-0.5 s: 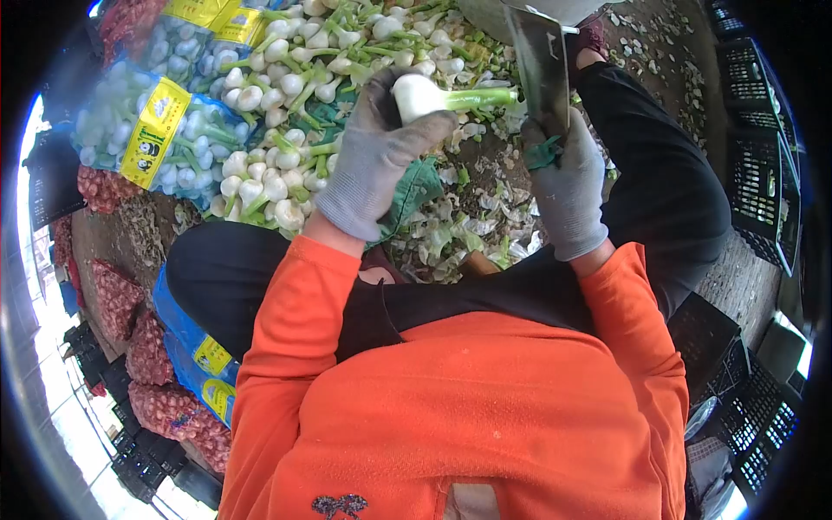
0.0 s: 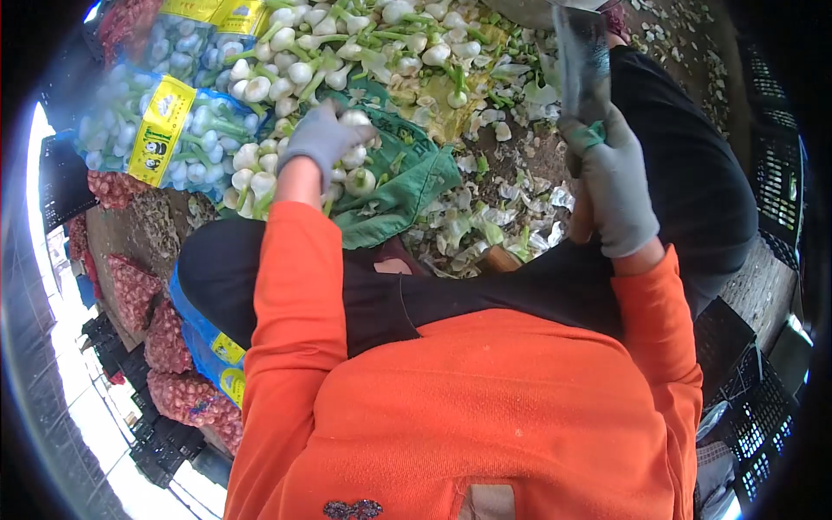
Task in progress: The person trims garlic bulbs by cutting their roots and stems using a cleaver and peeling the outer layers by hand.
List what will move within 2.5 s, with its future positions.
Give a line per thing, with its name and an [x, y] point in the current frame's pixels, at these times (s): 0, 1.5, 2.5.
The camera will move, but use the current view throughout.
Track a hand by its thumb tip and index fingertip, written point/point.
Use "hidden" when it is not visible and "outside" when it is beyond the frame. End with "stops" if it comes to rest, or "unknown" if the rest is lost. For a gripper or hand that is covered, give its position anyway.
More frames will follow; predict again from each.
cleaver with wooden handle: [585, 81] [690, 50] [679, 43]
peeled white garlic bulb with green stem: [354, 125] [318, 99] [318, 99]
left hand: [364, 125]/[341, 104] [434, 26]/[429, 23] outside
right hand: [568, 123]/[567, 101] [676, 68]/[661, 77] [664, 63]/[657, 70]

